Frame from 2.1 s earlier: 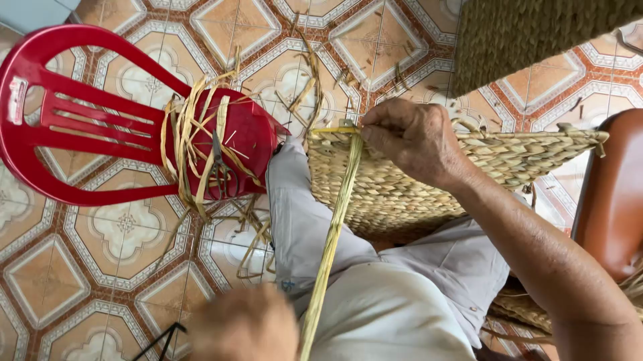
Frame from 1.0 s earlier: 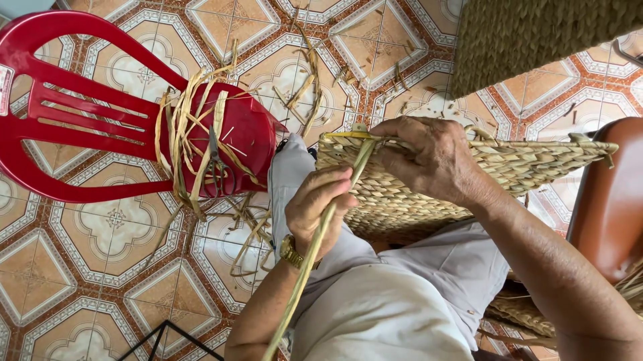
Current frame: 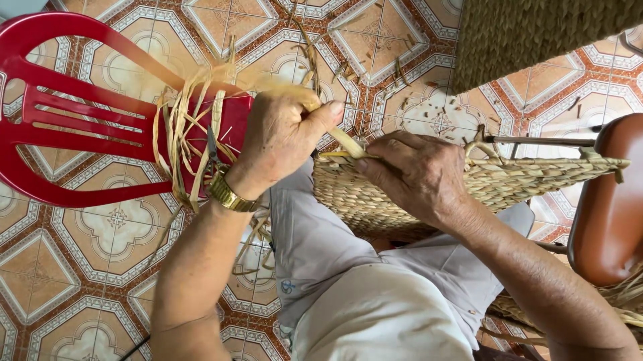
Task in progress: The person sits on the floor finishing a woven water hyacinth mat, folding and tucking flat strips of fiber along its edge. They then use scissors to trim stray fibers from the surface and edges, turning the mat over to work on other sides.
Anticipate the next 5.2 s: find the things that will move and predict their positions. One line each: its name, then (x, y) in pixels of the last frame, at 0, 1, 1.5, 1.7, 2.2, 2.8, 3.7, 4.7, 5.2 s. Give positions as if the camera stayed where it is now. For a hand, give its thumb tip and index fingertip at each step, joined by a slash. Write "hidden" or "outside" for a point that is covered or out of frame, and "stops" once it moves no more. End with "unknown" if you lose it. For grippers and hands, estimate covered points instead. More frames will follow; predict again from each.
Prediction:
woven water hyacinth mat: (467, 191) (471, 175) (479, 169) (484, 166) (452, 179) (444, 176) (446, 196) (445, 204) (439, 198)
long flat fiber strip: (293, 92) (356, 163) (356, 172) (365, 178) (421, 112) (444, 87) (472, 86) (226, 101) (210, 148)
left hand: (340, 108)/(324, 122) (346, 156)/(341, 157) (346, 172)/(342, 171) (356, 180)/(353, 175) (381, 156)/(400, 157) (344, 132)/(360, 129) (412, 141)/(390, 138) (324, 134)/(342, 132) (158, 150)/(182, 153)
right hand: (360, 166)/(370, 154) (365, 179)/(376, 164) (373, 185)/(384, 172) (377, 193)/(384, 174) (430, 148)/(417, 143) (425, 115)/(441, 65) (424, 130)/(476, 64) (383, 134)/(376, 123) (363, 139)/(362, 130)

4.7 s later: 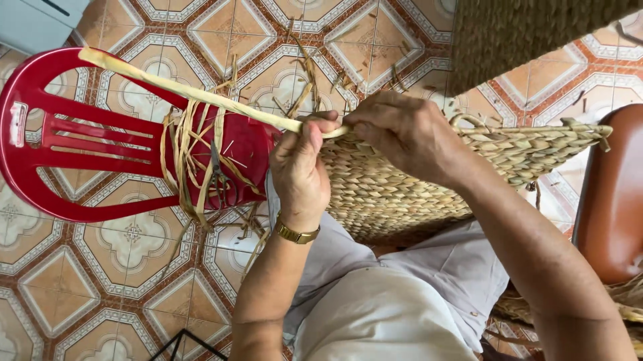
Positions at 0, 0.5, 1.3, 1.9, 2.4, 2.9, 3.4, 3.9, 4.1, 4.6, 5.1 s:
woven water hyacinth mat: (427, 189) (423, 185) (424, 188) (414, 193) (411, 196) (414, 194) (417, 187) (420, 188) (422, 190) stops
long flat fiber strip: (216, 100) (202, 142) (267, 87) (347, 59) (359, 62) (354, 64) (344, 64) (338, 76) (342, 79) (335, 82) (333, 78)
left hand: (309, 127)/(326, 125) (154, 144)/(176, 147) (227, 59)/(218, 38) (336, 59)/(335, 62) (348, 53)/(347, 55) (350, 74)/(348, 77) (336, 100)/(323, 86) (332, 101)/(327, 102) (338, 118)/(334, 117) (335, 139)/(324, 137) (326, 139)/(323, 143)
right hand: (365, 125)/(358, 115) (348, 132)/(347, 123) (348, 135)/(351, 107) (350, 131)/(355, 119) (352, 130)/(359, 121) (351, 137)/(358, 117) (372, 132)/(357, 114) (359, 127)/(360, 114) stops

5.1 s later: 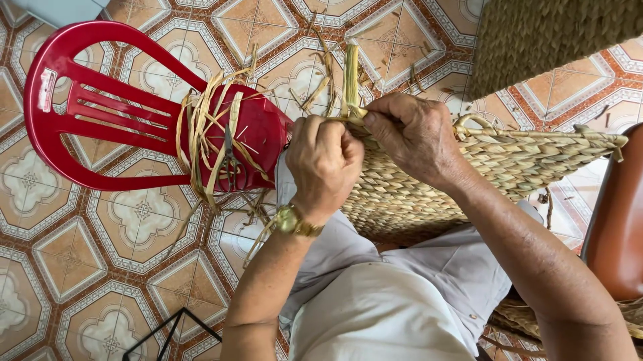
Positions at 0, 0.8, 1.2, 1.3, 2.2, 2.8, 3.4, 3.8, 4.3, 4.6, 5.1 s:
woven water hyacinth mat: (434, 191) (429, 192) (432, 190) (433, 190) (431, 191) (435, 200) (475, 170) (467, 164) (471, 164) (460, 164) (455, 169)
long flat fiber strip: (352, 70) (358, 65) (348, 64) (347, 66) (363, 182) (380, 186) (359, 193) (360, 192) (361, 204) (356, 204) (336, 237)
left hand: (339, 131)/(336, 134) (339, 133)/(339, 121) (342, 129)/(340, 122) (345, 129)/(343, 122) (377, 251)/(371, 249) (369, 167)/(378, 166) (364, 213)/(366, 209) (366, 214)/(367, 209) (363, 222)/(365, 216) (359, 225)/(365, 225) (317, 279)/(334, 293)
right hand: (369, 119)/(374, 111) (358, 135)/(354, 115) (362, 134)/(354, 110) (359, 135)/(353, 111) (365, 123)/(368, 119) (369, 135)/(372, 114) (373, 169)/(377, 147) (372, 161)/(375, 148) (373, 182)/(385, 152) (368, 166)/(369, 149) (360, 155)/(357, 140)

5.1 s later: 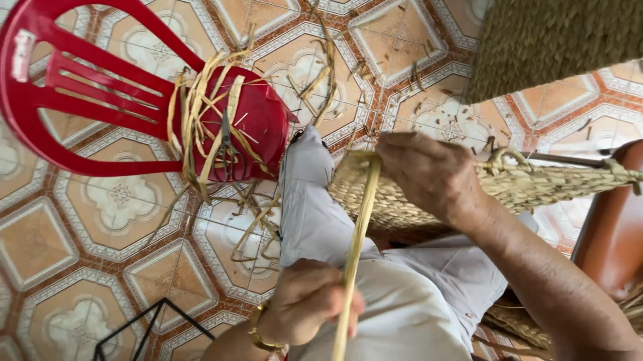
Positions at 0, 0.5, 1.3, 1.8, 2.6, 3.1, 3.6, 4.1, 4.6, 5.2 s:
woven water hyacinth mat: (482, 189) (488, 197) (486, 194) (486, 192) (454, 217) (450, 209) (452, 208) (452, 212) (456, 213) (452, 223)
long flat fiber strip: (356, 251) (320, 89) (348, 49) (351, 45) (365, 50) (375, 87) (380, 93) (394, 89) (380, 138) (325, 226)
left hand: (337, 296)/(351, 309) (379, 117)/(382, 112) (368, 57)/(366, 70) outside (359, 54)/(359, 69) (384, 86)/(370, 105) (380, 106)/(374, 107) (365, 168)/(356, 116) (361, 182)/(353, 190) (340, 173)/(351, 187)
right hand: (381, 165)/(380, 150) (381, 156)/(384, 144) (373, 155)/(378, 144) (376, 156)/(379, 145) (378, 157)/(389, 147) (376, 157)/(389, 147) (378, 156)/(391, 127) (391, 141)/(389, 143) (393, 139)/(402, 115) (378, 174)/(398, 140)

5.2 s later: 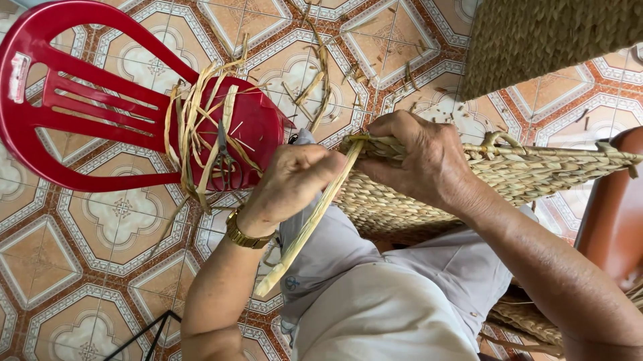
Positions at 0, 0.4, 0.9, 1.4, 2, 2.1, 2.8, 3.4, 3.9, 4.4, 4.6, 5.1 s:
woven water hyacinth mat: (437, 209) (469, 171) (472, 174) (469, 184) (474, 187) (473, 185) (478, 182) (482, 182) (442, 213) (473, 189) stops
long flat fiber strip: (313, 219) (325, 169) (336, 178) (367, 121) (352, 73) (358, 61) (363, 89) (365, 98) (355, 189) (303, 139) (309, 67) (324, 84)
left hand: (323, 164)/(337, 179) (331, 166)/(330, 177) (334, 189)/(333, 193) (361, 120)/(374, 105) (350, 27)/(353, 13) (348, 47)/(349, 44) (356, 86)/(356, 92) (350, 149)/(343, 124) (351, 258)/(348, 258) (305, 248)/(291, 241) (365, 145)/(367, 133) (315, 73)/(318, 72)
right hand: (363, 164)/(380, 130) (366, 158)/(378, 138) (367, 163)/(376, 146) (367, 151)/(378, 136) (370, 151)/(371, 140) (371, 151)/(373, 141) (369, 151)/(378, 140) (370, 140)/(373, 133) (370, 137)/(378, 133) (361, 149)/(367, 139) (366, 144)/(372, 136) (374, 163)/(370, 148)

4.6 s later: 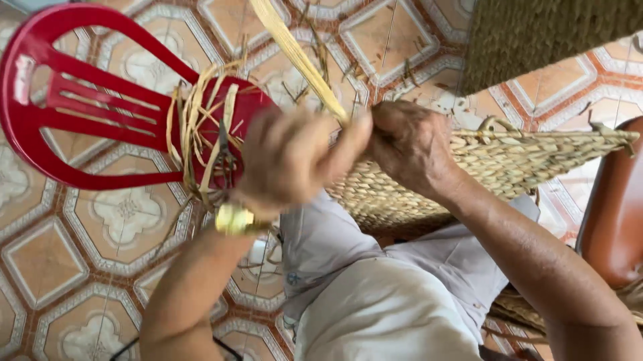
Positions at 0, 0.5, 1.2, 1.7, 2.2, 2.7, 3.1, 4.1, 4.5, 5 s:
woven water hyacinth mat: (464, 170) (463, 172) (462, 174) (462, 174) (462, 175) (469, 172) (434, 186) (443, 185) (431, 197) (421, 199)
long flat fiber strip: (299, 58) (316, 76) (340, 91) (344, 92) (341, 95) (334, 103) (339, 103) (353, 160) (359, 185) (343, 188)
left hand: (354, 130)/(354, 117) (307, 66)/(310, 65) (347, 79)/(347, 87) (350, 88)/(348, 94) (344, 119)/(355, 94) (347, 119)/(356, 94) (333, 127)/(327, 99) (347, 197)/(344, 199) (341, 183)/(351, 171) (341, 201)/(351, 211)
right hand: (357, 133)/(363, 126) (366, 152)/(361, 136) (367, 153)/(355, 138) (368, 155)/(355, 141) (367, 155)/(354, 140) (366, 147)/(365, 125) (371, 149)/(364, 129) (357, 138)/(358, 124) (352, 130)/(360, 128) (355, 132)/(367, 132)

